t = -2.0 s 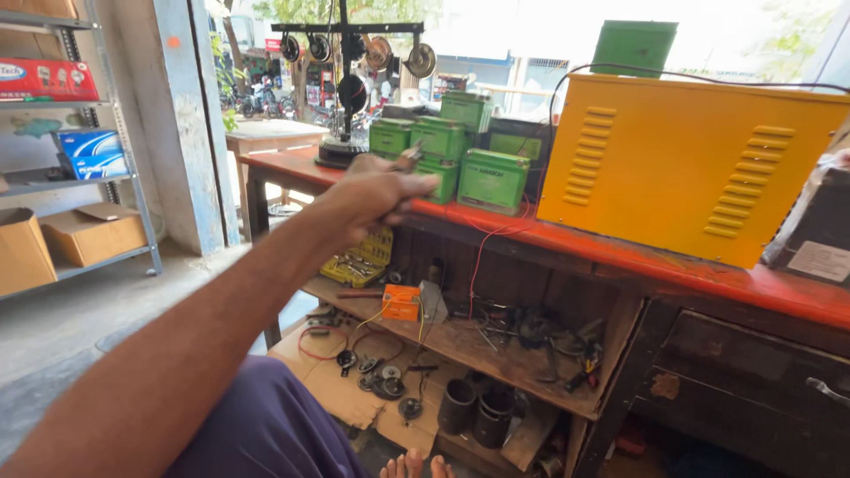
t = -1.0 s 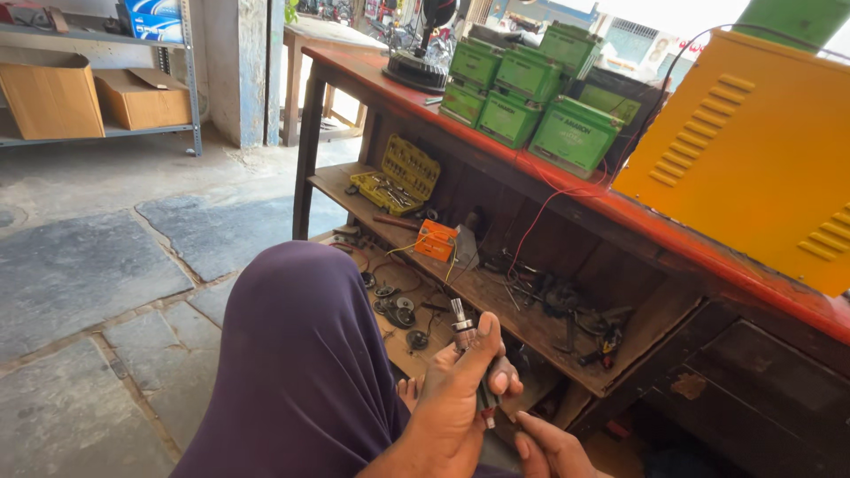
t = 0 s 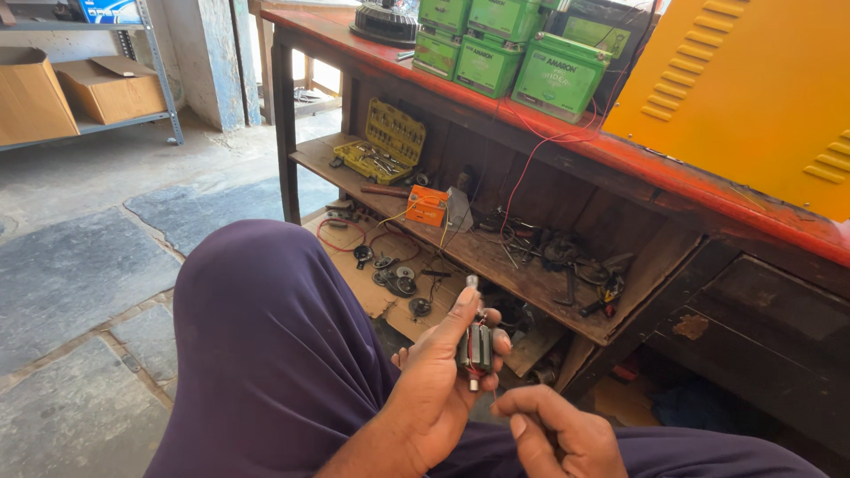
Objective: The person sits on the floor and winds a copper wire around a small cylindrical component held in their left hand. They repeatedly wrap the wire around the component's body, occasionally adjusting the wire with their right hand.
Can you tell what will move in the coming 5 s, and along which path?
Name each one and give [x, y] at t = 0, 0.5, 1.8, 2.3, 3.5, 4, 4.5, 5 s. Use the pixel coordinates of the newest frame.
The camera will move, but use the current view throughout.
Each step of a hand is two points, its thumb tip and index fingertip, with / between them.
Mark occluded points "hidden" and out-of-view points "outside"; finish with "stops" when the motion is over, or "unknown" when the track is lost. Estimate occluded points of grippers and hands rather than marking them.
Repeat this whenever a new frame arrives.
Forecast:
small metal motor armature: [475, 344] [482, 343] [523, 370] [537, 369] [550, 372] [551, 373] [541, 377] [538, 389]
thin copper wire: [495, 400] [494, 392] [541, 384] [556, 370] [567, 359] [570, 368] [563, 385] [557, 387]
left hand: [464, 292]/[495, 317] [470, 303]/[503, 306] [532, 343]/[548, 350] [539, 361]/[531, 317] [512, 405]/[525, 330] [527, 427]/[558, 324] [532, 369]/[563, 336] [515, 359]/[566, 342]
right hand: [521, 423]/[508, 412] [519, 429]/[503, 394] [546, 389]/[559, 374] [559, 380]/[566, 363] [570, 368]/[575, 355] [583, 373]/[593, 360] [572, 391]/[585, 382] [573, 392]/[582, 388]

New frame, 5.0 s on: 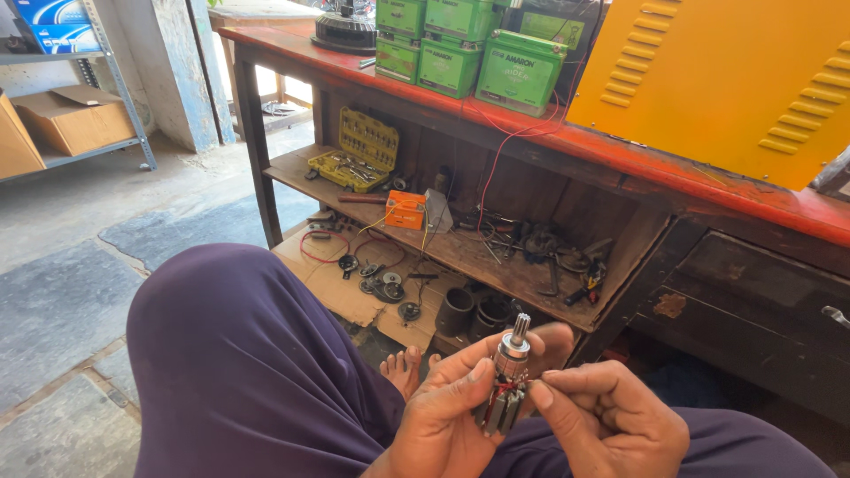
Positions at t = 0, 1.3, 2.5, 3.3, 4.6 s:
small metal motor armature: [506, 385] [473, 357] [470, 353] [492, 373] [518, 372]
thin copper wire: [530, 381] [492, 378] [482, 394] [504, 396] [531, 368]
left hand: [481, 358]/[532, 336] [449, 322]/[485, 300] [444, 318]/[481, 304] [461, 321]/[497, 324] [503, 422]/[506, 321]
right hand: [546, 384]/[554, 380] [497, 389]/[500, 375] [493, 408]/[493, 389] [524, 405]/[517, 379] [537, 381]/[541, 363]

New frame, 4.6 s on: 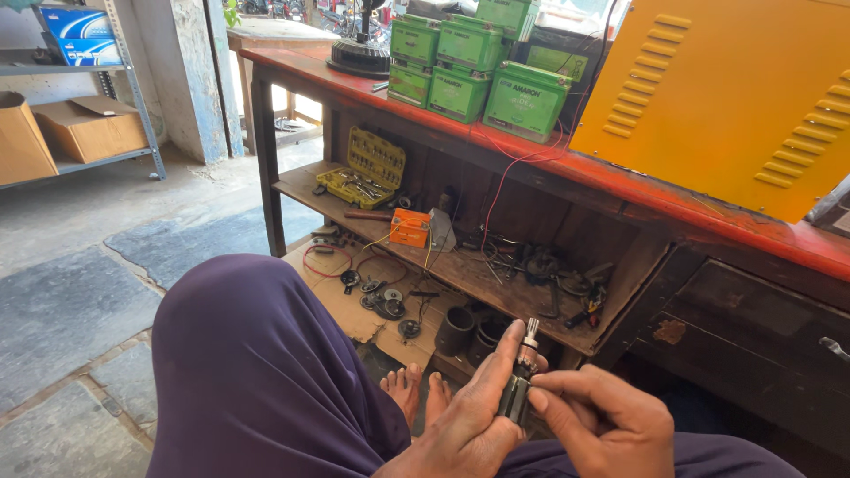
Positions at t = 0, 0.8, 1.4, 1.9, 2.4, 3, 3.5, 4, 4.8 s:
small metal motor armature: [519, 385] [513, 388] [499, 394] [492, 389] [475, 381] [453, 371] [475, 362] [491, 374] [502, 380]
thin copper wire: [531, 382] [533, 388] [522, 395] [518, 391] [496, 397] [467, 414] [489, 412] [500, 410] [521, 390]
left hand: [504, 432]/[508, 336] [509, 407]/[533, 349] [501, 383]/[525, 352] [478, 351]/[516, 341] [461, 341]/[495, 326] [432, 327]/[465, 316] [474, 337]/[474, 303] [496, 347]/[505, 327] [518, 362]/[520, 380]
right hand: [537, 395]/[541, 377] [540, 398]/[545, 381] [531, 403]/[536, 388] [530, 399]/[532, 383] [502, 407]/[507, 393] [478, 425]/[480, 405] [498, 416]/[499, 402] [507, 408]/[520, 397] [530, 391]/[539, 380]

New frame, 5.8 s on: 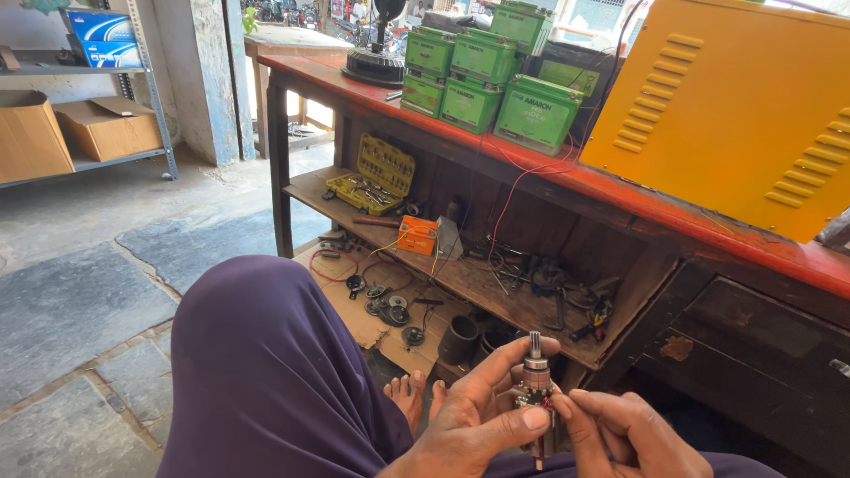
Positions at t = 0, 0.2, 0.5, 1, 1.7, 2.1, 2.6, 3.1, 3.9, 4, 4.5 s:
small metal motor armature: [537, 398] [535, 395] [524, 398] [502, 408] [475, 393] [459, 386] [472, 372] [481, 375] [502, 390] [506, 393] [523, 399]
thin copper wire: [556, 396] [554, 396] [549, 394] [534, 399] [496, 411] [477, 424] [491, 424] [494, 421] [529, 402] [530, 399] [542, 396]
left hand: [536, 411]/[546, 346] [529, 417]/[544, 347] [519, 421]/[543, 358] [490, 365]/[523, 356] [459, 339]/[487, 329] [443, 333]/[460, 325] [469, 355]/[466, 300] [509, 375]/[474, 321] [518, 379]/[525, 332] [517, 382]/[525, 336] [521, 388]/[541, 349]
right hand: [567, 396]/[582, 389] [565, 396]/[577, 388] [563, 390]/[569, 387] [543, 405]/[545, 394] [504, 422]/[502, 404] [487, 436]/[487, 419] [498, 430]/[503, 417] [502, 427]/[509, 419] [528, 406]/[530, 395] [532, 405]/[534, 392] [546, 404]/[551, 393]

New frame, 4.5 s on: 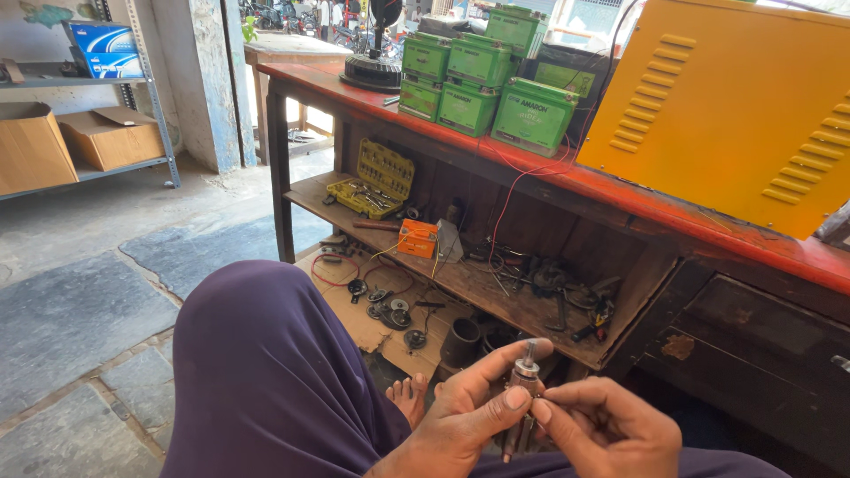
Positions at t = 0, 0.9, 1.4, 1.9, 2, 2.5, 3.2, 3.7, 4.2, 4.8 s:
small metal motor armature: [521, 400] [520, 400] [500, 387] [483, 374] [477, 370] [465, 366] [476, 373] [486, 385] [500, 399] [517, 403]
thin copper wire: [541, 397] [547, 385] [530, 389] [505, 395] [498, 400] [482, 411] [483, 425] [500, 408] [518, 395] [537, 392]
left hand: [519, 389]/[539, 350] [497, 363]/[528, 344] [473, 346]/[511, 333] [460, 339]/[491, 323] [456, 337]/[483, 321] [443, 333]/[467, 320] [472, 339]/[464, 329] [503, 355]/[482, 342] [500, 361]/[501, 354] [519, 384]/[521, 354]
right hand: [544, 404]/[550, 394] [557, 389]/[560, 378] [537, 396]/[548, 375] [510, 406]/[512, 384] [502, 411]/[505, 389] [491, 427]/[488, 404] [488, 430]/[492, 418] [500, 415]/[506, 399] [520, 401]/[523, 389] [539, 398]/[543, 390]

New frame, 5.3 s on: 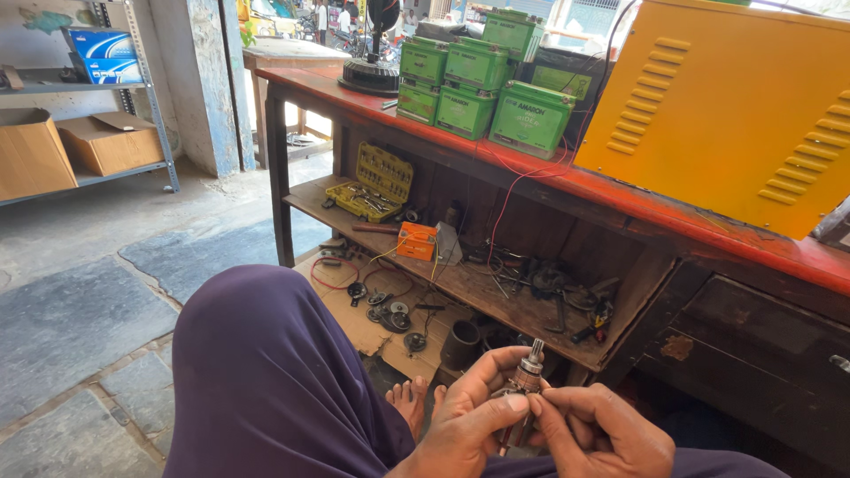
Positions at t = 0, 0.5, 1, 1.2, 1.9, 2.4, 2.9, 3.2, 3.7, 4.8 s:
small metal motor armature: [518, 396] [500, 402] [494, 409] [488, 408] [485, 400] [465, 387] [466, 379] [472, 365] [477, 360] [472, 369]
thin copper wire: [538, 394] [521, 404] [518, 407] [516, 405] [502, 400] [481, 403] [479, 421] [493, 401] stops
left hand: [517, 395]/[532, 358] [490, 402]/[511, 368] [482, 392]/[516, 378] [483, 365]/[509, 373] [466, 348]/[500, 353] [446, 339]/[474, 342] [443, 333]/[469, 336] [448, 337]/[476, 313] [476, 341]/[468, 314] [498, 348]/[478, 338]
right hand: [539, 397]/[546, 388] [523, 410]/[532, 400] [527, 408]/[533, 403] [526, 408]/[531, 398] [512, 412]/[511, 390] [477, 429]/[491, 383] [477, 425]/[491, 385] [492, 411]/[502, 386] [494, 407]/[499, 402] [496, 411]/[504, 397]

